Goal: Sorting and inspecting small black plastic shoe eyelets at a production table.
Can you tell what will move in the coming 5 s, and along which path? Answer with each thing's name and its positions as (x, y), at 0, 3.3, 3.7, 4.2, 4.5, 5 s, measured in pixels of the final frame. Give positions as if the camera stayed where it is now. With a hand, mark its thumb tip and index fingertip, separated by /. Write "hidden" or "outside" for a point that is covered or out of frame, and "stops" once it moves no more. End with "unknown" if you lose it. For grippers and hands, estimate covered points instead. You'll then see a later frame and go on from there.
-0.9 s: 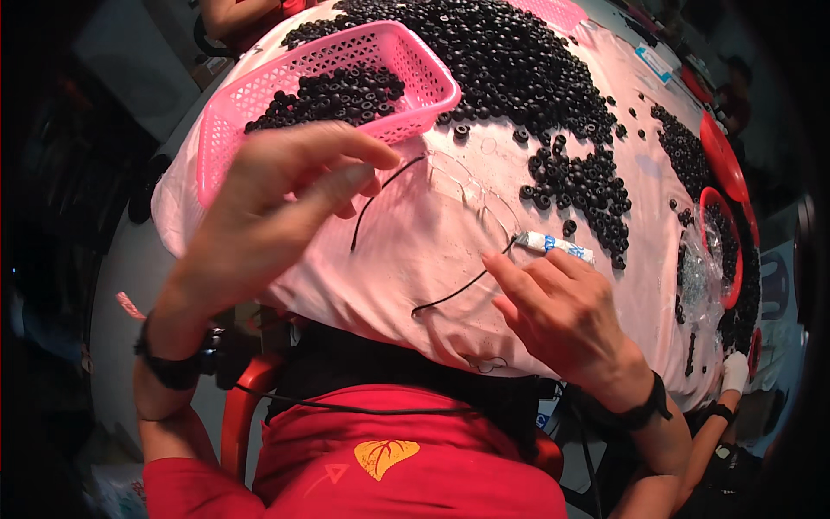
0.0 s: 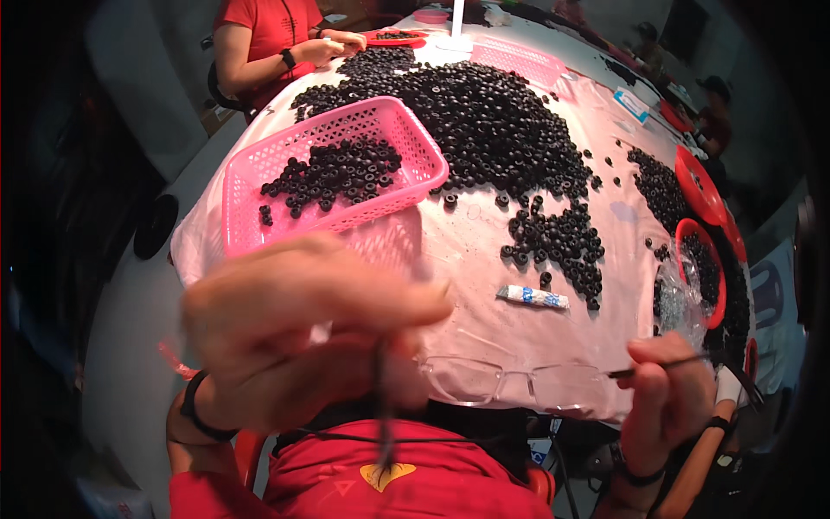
small blade with white and blue wrapped handle: (533, 297) (528, 295) (539, 272) (567, 230) (558, 229) (556, 247)
black plastic eyelet: hidden hidden hidden (507, 245) (516, 245) (524, 240)
left hand: (420, 393)/(404, 333) (453, 333)/(471, 293) (442, 313)/(456, 276) (508, 251)/(514, 237) (510, 232)/(523, 239) (515, 233)/(526, 237)
right hand: (637, 360)/(636, 351) (555, 313)/(555, 292) (549, 280)/(551, 277) (558, 232)/(551, 244) (561, 231)/(539, 239) (529, 255)/(536, 239)

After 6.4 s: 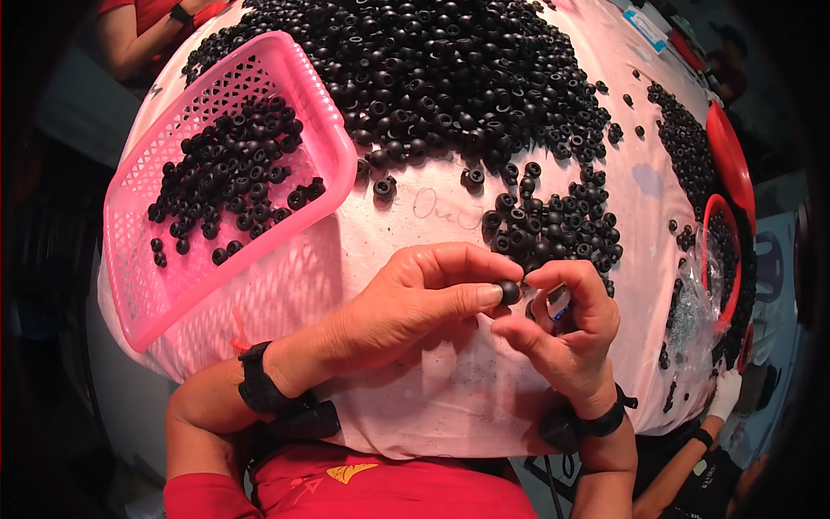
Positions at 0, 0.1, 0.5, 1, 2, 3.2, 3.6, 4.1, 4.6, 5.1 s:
small blade with white and blue wrapped handle: (558, 301) (557, 303) (555, 310) (547, 305) (536, 307) (531, 310) (528, 314) (562, 312) (563, 300) (572, 297)
black plastic eyelet: (508, 292) (509, 293) (506, 303) (502, 293) (506, 303) (505, 307) (505, 309) (509, 301) (504, 283) (493, 276)
left hand: (496, 291)/(514, 276) (496, 293)/(514, 280) (491, 290)/(514, 290) (487, 293)/(509, 275) (492, 304)/(513, 288) (494, 305)/(512, 295) (494, 307)/(512, 297) (496, 305)/(513, 282) (487, 282)/(505, 279) (475, 278)/(505, 259)
right hand: (509, 312)/(530, 281) (506, 313)/(529, 277) (511, 316)/(523, 285) (502, 318)/(526, 292) (484, 332)/(529, 308) (484, 333)/(531, 316) (483, 339)/(530, 320) (508, 322)/(532, 292) (535, 315)/(535, 289) (540, 306)/(542, 292)

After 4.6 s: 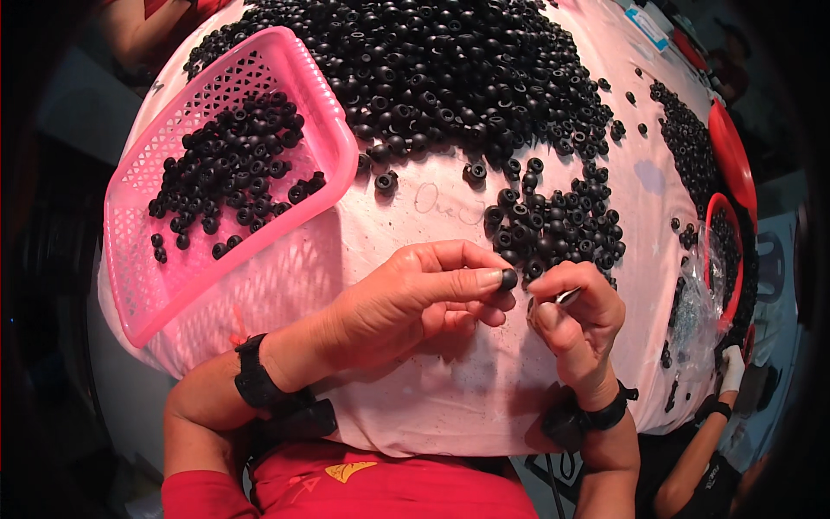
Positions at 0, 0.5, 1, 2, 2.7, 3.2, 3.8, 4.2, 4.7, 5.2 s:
small blade with white and blue wrapped handle: (567, 297) (576, 293) (558, 311) (544, 316) (541, 318) (538, 324) (541, 319) (540, 319) (566, 323) (566, 331)
black plastic eyelet: (507, 279) (496, 272) (507, 289) (511, 308) (510, 311) (509, 313) (511, 314) (510, 314) (515, 304) (516, 309)
left hand: (490, 278)/(508, 275) (478, 274)/(508, 254) (493, 292)/(516, 272) (500, 307)/(522, 294) (501, 310)/(520, 299) (501, 314)/(521, 303) (499, 314)/(519, 304) (499, 314)/(519, 303) (497, 294)/(518, 287) (501, 298)/(517, 296)
right hand: (538, 312)/(538, 285) (543, 302)/(545, 288) (513, 320)/(538, 310) (491, 335)/(527, 318) (491, 337)/(526, 321) (490, 341)/(522, 324) (490, 342)/(526, 322) (490, 341)/(523, 322) (508, 329)/(531, 298) (519, 326)/(526, 290)

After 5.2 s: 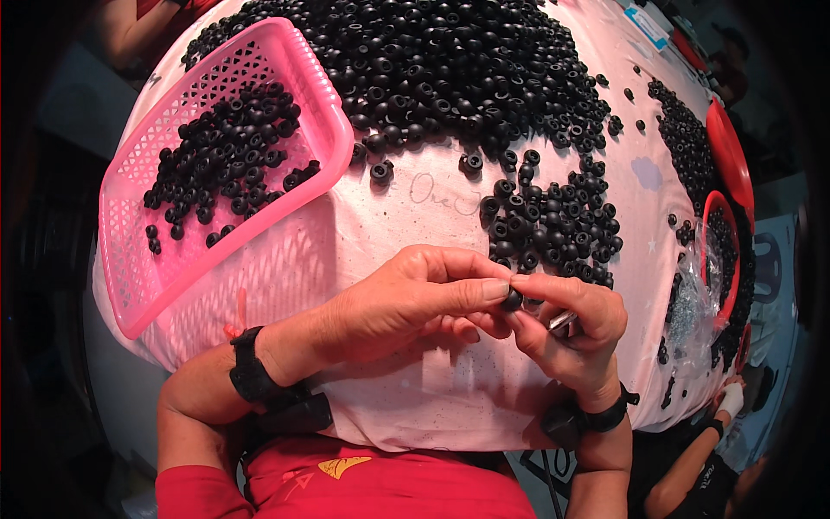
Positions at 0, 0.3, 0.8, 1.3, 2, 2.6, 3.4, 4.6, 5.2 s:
small blade with white and blue wrapped handle: (562, 322) (555, 342) (543, 311) (540, 307) (537, 310) (535, 314) (536, 315) (564, 321) (531, 321)
black plastic eyelet: (511, 300) (506, 294) (510, 295) (509, 298) (508, 303) (507, 307) (507, 309) (510, 300) (489, 259)
left hand: (495, 288)/(512, 286) (496, 285)/(510, 282) (494, 290)/(511, 276) (495, 295)/(515, 283) (496, 299)/(515, 291) (497, 302)/(517, 297) (496, 303)/(516, 301) (495, 284)/(516, 287) (476, 260)/(501, 240)
right hand: (514, 317)/(521, 280) (521, 324)/(518, 289) (488, 323)/(526, 310) (486, 324)/(525, 311) (485, 327)/(524, 314) (484, 333)/(519, 315) (481, 339)/(521, 318) (509, 321)/(522, 288) (507, 330)/(495, 321)

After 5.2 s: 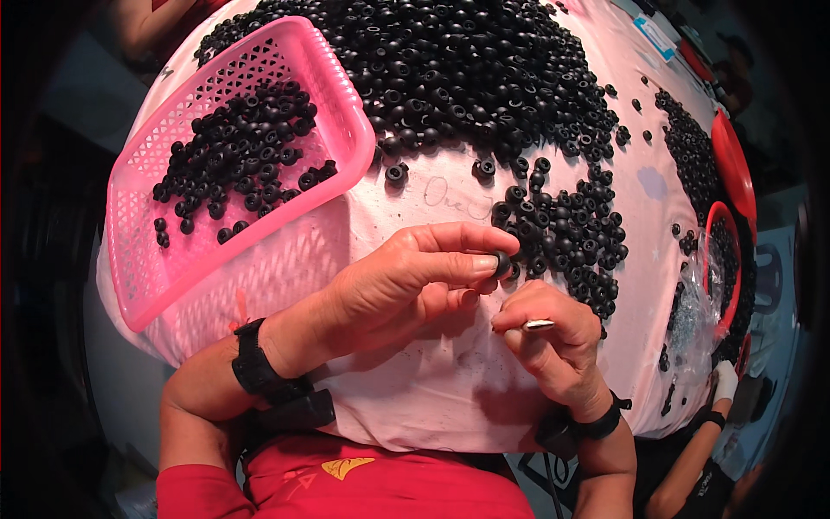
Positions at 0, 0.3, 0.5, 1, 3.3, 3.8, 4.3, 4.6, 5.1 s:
small blade with white and blue wrapped handle: (539, 324) (561, 307) (549, 309) (546, 312) (561, 319) (584, 313) (570, 329) (565, 337) (585, 317)
black plastic eyelet: (501, 263) (509, 284) (515, 297) (514, 305) (516, 304) (514, 305) (512, 303) (516, 308) (521, 315)
left hand: (489, 264)/(512, 245) (498, 285)/(519, 264) (503, 296)/(528, 279) (503, 304)/(526, 288) (507, 301)/(529, 294) (502, 289)/(519, 303) (518, 298)/(531, 308) (515, 312)/(537, 318) (507, 296)/(525, 315)
right hand: (516, 333)/(505, 324) (535, 315)/(534, 309) (512, 316)/(532, 307) (494, 330)/(529, 311) (497, 335)/(530, 313) (532, 310)/(534, 298) (517, 330)/(528, 295) (515, 333)/(522, 302) (527, 323)/(525, 296)

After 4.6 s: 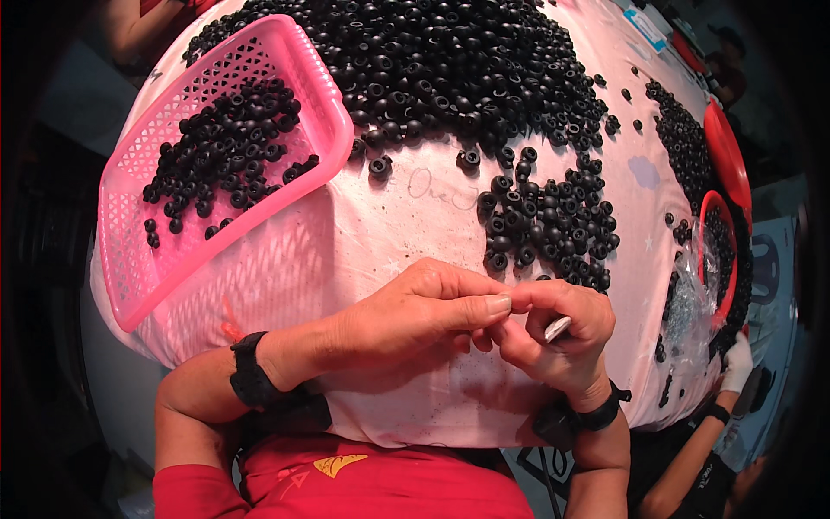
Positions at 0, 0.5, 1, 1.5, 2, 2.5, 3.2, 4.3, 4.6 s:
small blade with white and blue wrapped handle: (556, 328) (576, 308) (572, 304) (573, 301) (572, 300) (561, 320) (599, 293) (589, 287) (578, 296)
black plastic eyelet: hidden hidden hidden hidden hidden hidden hidden (510, 256) (521, 272)
left hand: (503, 302)/(527, 309) (494, 286)/(514, 306) (495, 284)/(513, 308) (497, 290)/(511, 315) (492, 282)/(505, 313) (512, 303)/(531, 318) (456, 220)/(509, 249) (505, 256)/(516, 247) (516, 264)/(526, 257)
right hand: (505, 325)/(511, 293) (517, 314)/(514, 287) (519, 314)/(511, 292) (520, 311)/(510, 294) (518, 311)/(507, 287) (505, 325)/(508, 292) (553, 282)/(551, 269) (550, 259)/(549, 258) (512, 294)/(536, 255)

